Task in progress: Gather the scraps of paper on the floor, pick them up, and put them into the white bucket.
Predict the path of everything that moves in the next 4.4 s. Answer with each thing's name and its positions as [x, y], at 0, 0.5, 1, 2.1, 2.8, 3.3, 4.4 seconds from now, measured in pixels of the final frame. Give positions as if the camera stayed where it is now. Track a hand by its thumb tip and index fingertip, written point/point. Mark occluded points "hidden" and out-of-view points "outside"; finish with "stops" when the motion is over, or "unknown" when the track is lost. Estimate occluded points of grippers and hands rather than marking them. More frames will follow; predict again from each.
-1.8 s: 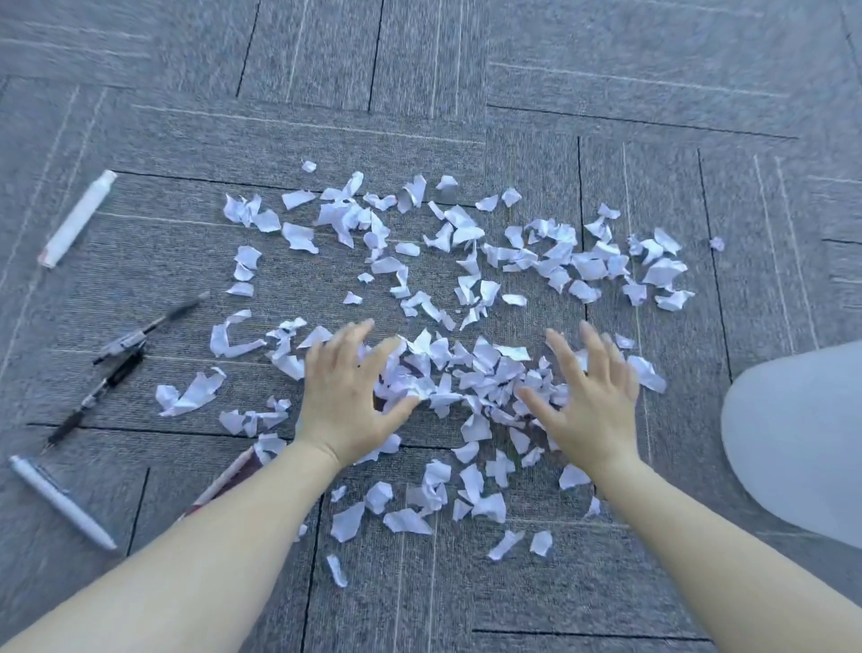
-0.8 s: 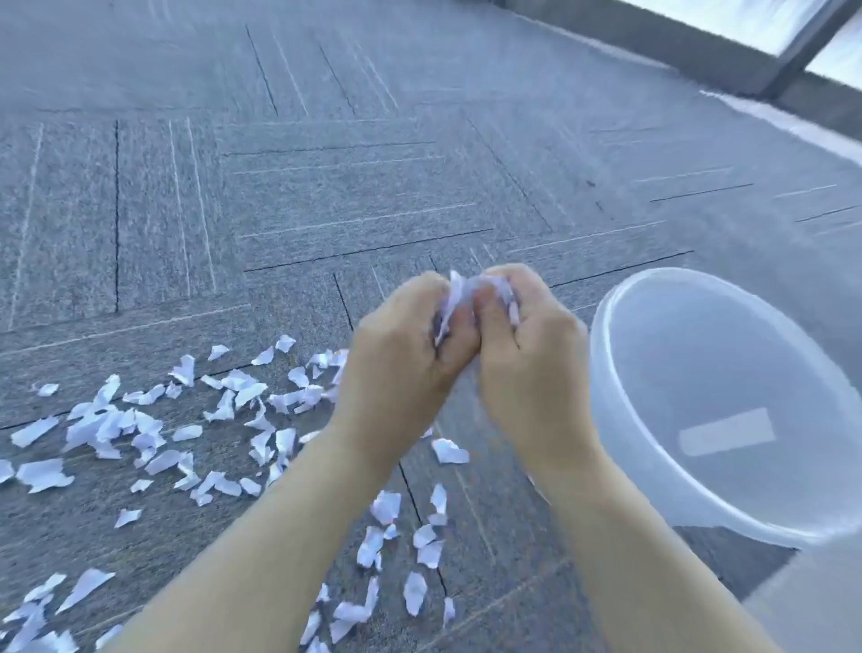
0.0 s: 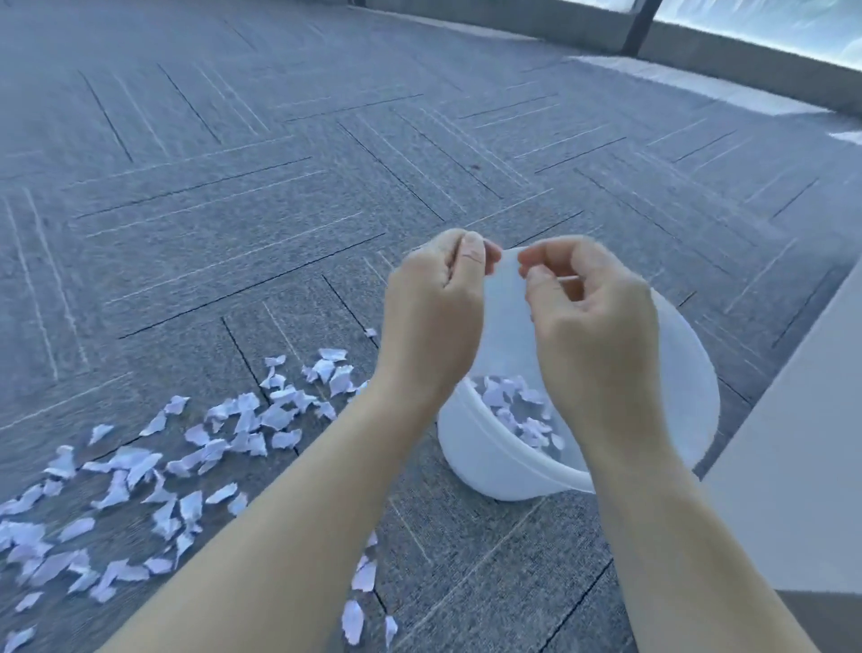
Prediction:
white paper scraps: [519, 411] [519, 411] [148, 465] [187, 548] [249, 586] [430, 284] [239, 638]
left hand: [468, 234]/[499, 260] [103, 492]/[64, 475] [57, 478]/[34, 462] [190, 563]/[180, 526] [270, 604]/[249, 606] [432, 272]/[412, 312] [237, 368]/[296, 341]
right hand: [538, 262]/[518, 252] [304, 401]/[320, 368] [294, 374]/[301, 344] [261, 478]/[258, 443] [291, 588]/[274, 573] [445, 268]/[439, 290] [337, 405]/[309, 404]

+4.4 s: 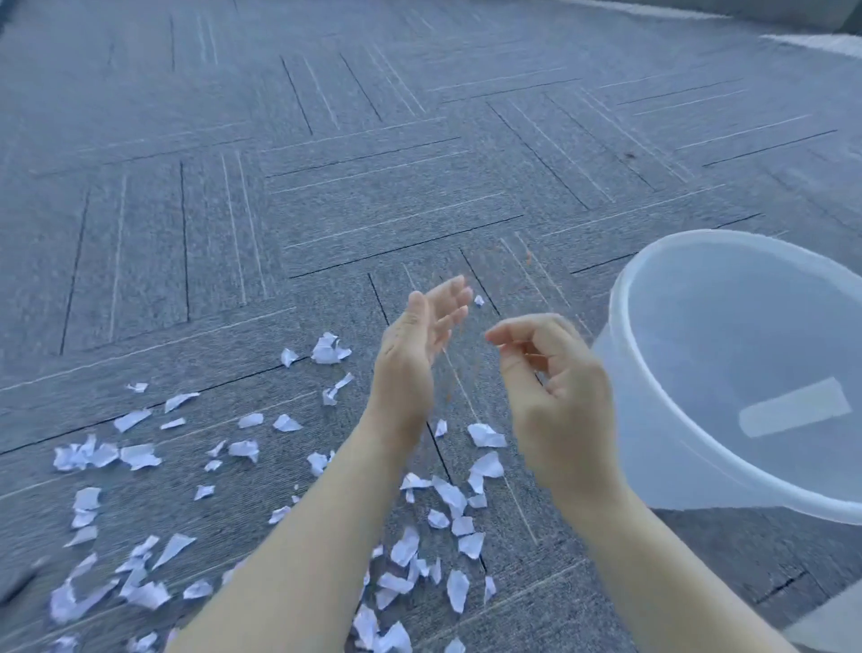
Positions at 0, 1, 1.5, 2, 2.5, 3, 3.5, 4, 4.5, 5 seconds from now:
white paper scraps: [404, 525] [342, 607] [329, 571] [352, 583] [395, 370] [857, 314] [296, 418] [296, 418] [296, 418] [329, 367]
left hand: [421, 298]/[467, 286] outside/[309, 612] [335, 601]/[278, 531] [332, 580]/[333, 574] [384, 364]/[374, 409] [820, 270]/[805, 304] [572, 237]/[588, 277] [357, 408]/[343, 380] [342, 363]/[350, 337] [324, 376]/[331, 361]
right hand: [507, 347]/[486, 339] outside/[384, 556] [347, 569]/[338, 489] [347, 586]/[362, 578] [406, 352]/[410, 391] [820, 299]/[805, 343] [634, 246]/[610, 237] [462, 326]/[464, 299] [439, 363]/[424, 347] [411, 418]/[400, 403]

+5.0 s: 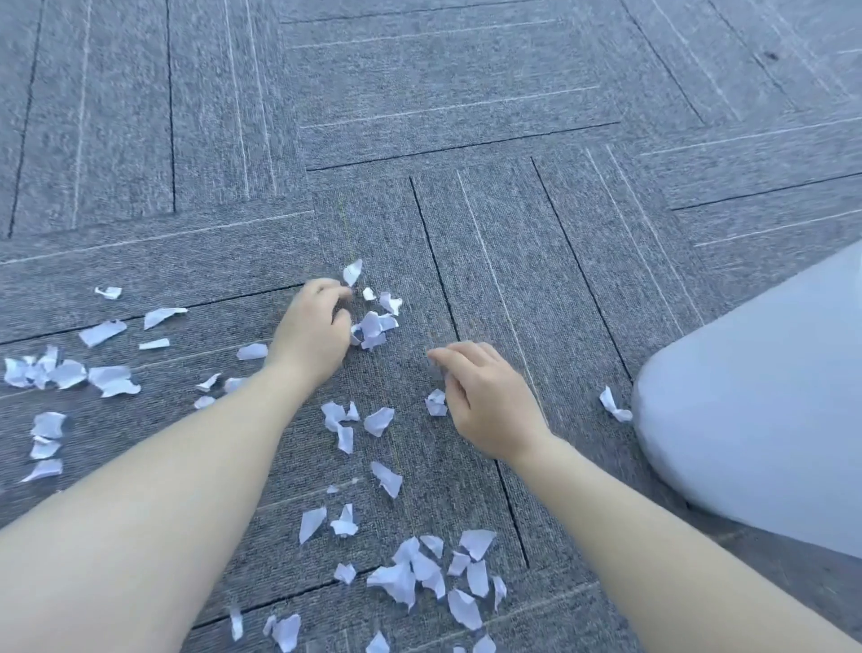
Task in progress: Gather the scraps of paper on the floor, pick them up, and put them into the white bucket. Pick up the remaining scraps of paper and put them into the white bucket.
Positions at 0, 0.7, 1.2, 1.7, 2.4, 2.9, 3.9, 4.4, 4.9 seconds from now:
white paper scraps: [373, 320] [419, 379] [396, 406] [392, 457] [406, 505] [416, 485] outside [146, 413] [146, 413]
left hand: [341, 307]/[349, 288] [385, 313]/[401, 299] [367, 364]/[393, 367] [363, 456]/[387, 424] outside/[345, 536] [392, 531]/[371, 529] outside outside [109, 456]/[106, 424]
right hand: [451, 374]/[437, 352] [458, 418]/[457, 367] [420, 477]/[402, 435] [401, 474]/[385, 437] [410, 639]/[402, 515] [409, 532]/[411, 522] outside outside [200, 459]/[185, 419]

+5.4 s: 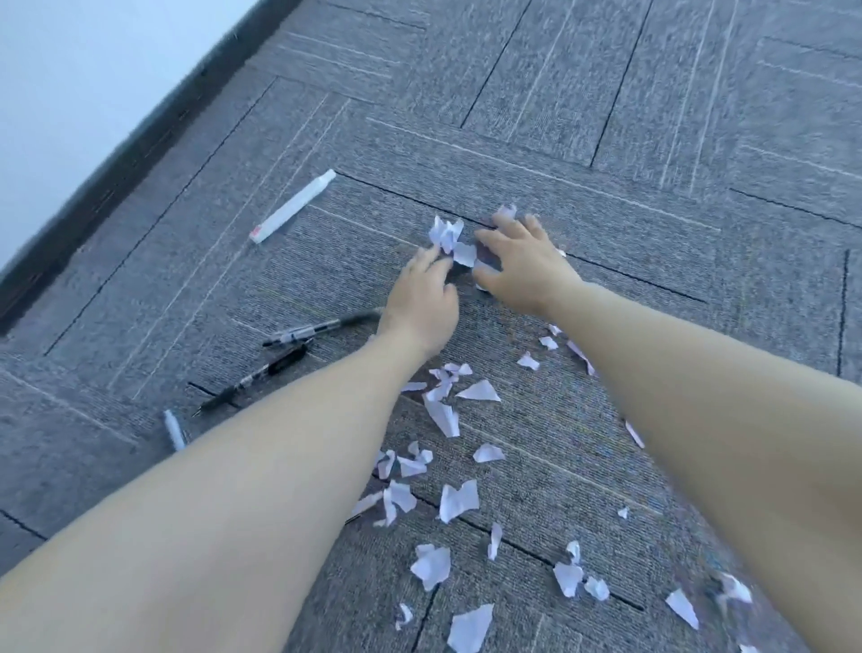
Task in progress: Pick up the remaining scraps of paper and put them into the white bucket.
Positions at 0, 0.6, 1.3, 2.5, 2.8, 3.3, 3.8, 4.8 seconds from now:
white paper scraps: [461, 246] [483, 297] [473, 396] [490, 458] [493, 475] [499, 499] [562, 546] [600, 611]
left hand: [448, 277]/[449, 253] [459, 286]/[476, 287] [445, 392]/[459, 355] [462, 396]/[486, 377] [421, 432]/[396, 388] [499, 507]/[475, 447] [585, 521]/[527, 537] unknown
right hand: [477, 263]/[477, 229] [483, 275]/[461, 253] [511, 386]/[492, 364] [503, 393]/[478, 368] [540, 433]/[539, 378] [499, 542]/[495, 468] [565, 525]/[571, 531] unknown

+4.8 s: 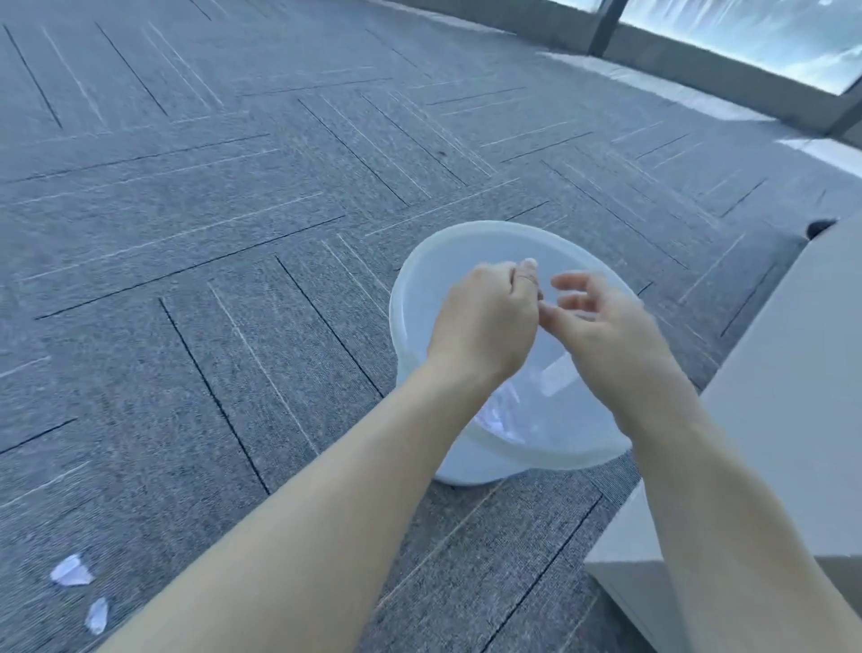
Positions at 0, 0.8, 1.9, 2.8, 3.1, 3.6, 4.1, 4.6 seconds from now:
white paper scraps: [501, 411] [501, 411] [501, 411] [501, 411] [105, 614] outside outside outside
left hand: [528, 254]/[543, 299] outside outside outside outside outside outside outside
right hand: [534, 297]/[544, 281] outside outside [85, 543]/[82, 551] [72, 599]/[72, 615] [123, 644]/[73, 647] [126, 586]/[110, 600] [165, 643]/outside

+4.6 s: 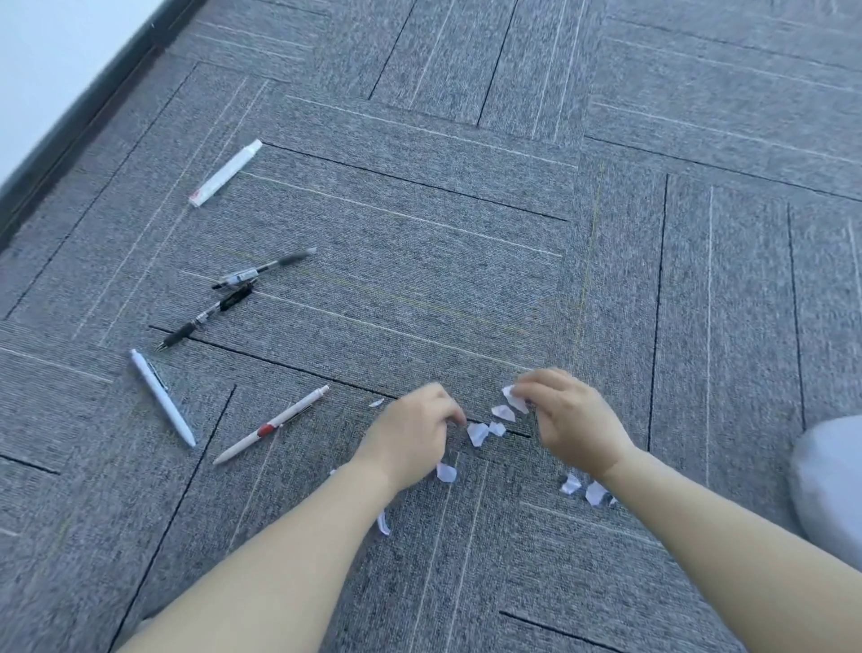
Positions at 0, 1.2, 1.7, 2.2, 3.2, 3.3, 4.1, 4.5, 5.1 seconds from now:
white paper scraps: [492, 424] [486, 430] [480, 439] [460, 443] [469, 438] [474, 437] outside outside hidden
left hand: [435, 409]/[463, 414] [414, 423]/[386, 380] [453, 426]/[436, 376] [392, 415]/[387, 374] [474, 455]/[456, 427] [475, 435]/[460, 431] outside outside [820, 269]/[796, 295]
right hand: [544, 404]/[516, 390] [536, 423]/[540, 373] [510, 423]/[507, 391] [498, 441]/[489, 401] [473, 429]/[488, 428] [476, 434]/[496, 435] outside outside [824, 340]/[819, 349]

